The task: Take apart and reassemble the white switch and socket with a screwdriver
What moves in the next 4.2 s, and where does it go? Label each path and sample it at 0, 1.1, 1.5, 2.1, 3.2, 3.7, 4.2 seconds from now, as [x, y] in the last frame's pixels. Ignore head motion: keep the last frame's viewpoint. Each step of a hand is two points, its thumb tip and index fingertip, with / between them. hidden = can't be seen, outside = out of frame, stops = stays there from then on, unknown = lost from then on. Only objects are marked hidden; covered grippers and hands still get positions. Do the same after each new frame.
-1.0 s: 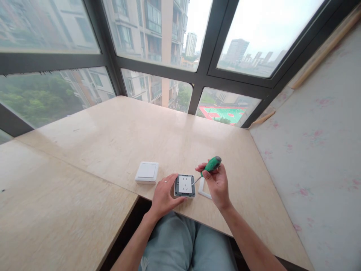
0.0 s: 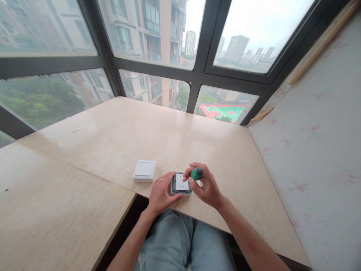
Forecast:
green-handled screwdriver: [196, 175] [201, 169] [200, 170] [196, 168] [197, 169] stops
right hand: [190, 179]/[190, 167] [205, 169]/[200, 167] [192, 160]/[202, 160] [198, 163]/[196, 161] [201, 170]/[190, 162] [200, 171]/[187, 163] [203, 170]/[189, 160]

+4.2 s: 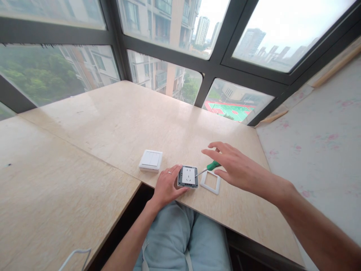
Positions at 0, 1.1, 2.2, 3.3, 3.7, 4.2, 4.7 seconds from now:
green-handled screwdriver: [210, 166] [209, 165] [210, 167] [200, 175] [204, 175] [211, 176] [223, 174]
right hand: [216, 166]/[203, 155] [206, 164]/[202, 147] [206, 170]/[202, 156] [198, 176]/[195, 176] stops

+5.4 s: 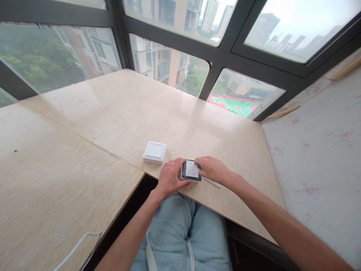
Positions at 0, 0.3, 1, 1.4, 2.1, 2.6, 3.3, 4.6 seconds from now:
green-handled screwdriver: [201, 169] [210, 167] [219, 158] [218, 158] [215, 158] [217, 161] [216, 159] hidden
right hand: [200, 170]/[197, 168] [200, 172]/[198, 171] [214, 144]/[219, 147] [219, 141]/[223, 144] [210, 148]/[217, 151] [209, 156]/[216, 145] [213, 152]/[212, 145] [200, 168]/[198, 171]

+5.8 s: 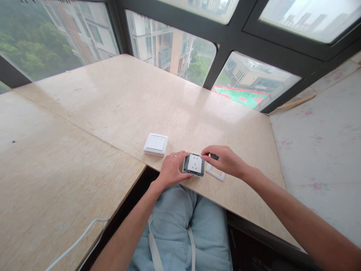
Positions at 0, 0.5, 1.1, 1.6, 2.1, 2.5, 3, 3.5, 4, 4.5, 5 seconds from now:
green-handled screwdriver: [215, 157] [224, 153] [223, 153] [225, 152] [223, 153] [222, 153] [223, 152] [222, 153] [221, 153] [225, 151] [231, 153]
right hand: [203, 159]/[201, 161] [230, 131]/[230, 134] [230, 132]/[229, 135] [234, 129]/[233, 133] [230, 131]/[229, 134] [228, 131]/[228, 135] [230, 130]/[230, 134] [228, 131]/[228, 134] [226, 131]/[227, 135] [233, 129]/[233, 133] [245, 126]/[243, 131]

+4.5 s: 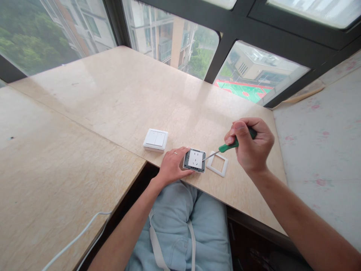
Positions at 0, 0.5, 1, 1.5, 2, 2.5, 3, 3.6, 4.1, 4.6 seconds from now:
green-handled screwdriver: [227, 147] [234, 148] [228, 150] [223, 148] [225, 147] [224, 147] [226, 146] [222, 146] [220, 142] [229, 143]
right hand: [237, 123]/[236, 127] [249, 120]/[247, 125] [230, 125]/[230, 129] [232, 122]/[231, 128] [236, 120]/[234, 126] [232, 123]/[230, 127] [235, 120]/[233, 124] [228, 121]/[227, 126] [222, 114]/[221, 120] [223, 118]/[224, 122]

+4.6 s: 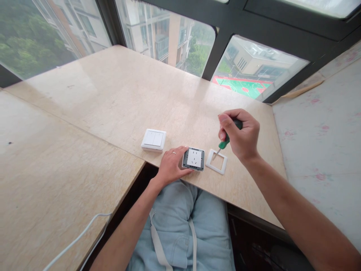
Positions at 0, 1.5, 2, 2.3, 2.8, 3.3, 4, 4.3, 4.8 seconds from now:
green-handled screwdriver: [225, 142] [225, 144] [221, 145] [219, 145] [222, 146] [222, 145] [211, 138] [214, 141] [213, 144]
right hand: [218, 116]/[220, 120] [233, 117]/[232, 120] [228, 121]/[226, 124] [224, 121]/[222, 125] [230, 121]/[228, 125] [230, 119]/[228, 124] [205, 120]/[207, 122] [217, 146]/[210, 138] [211, 149]/[204, 137]

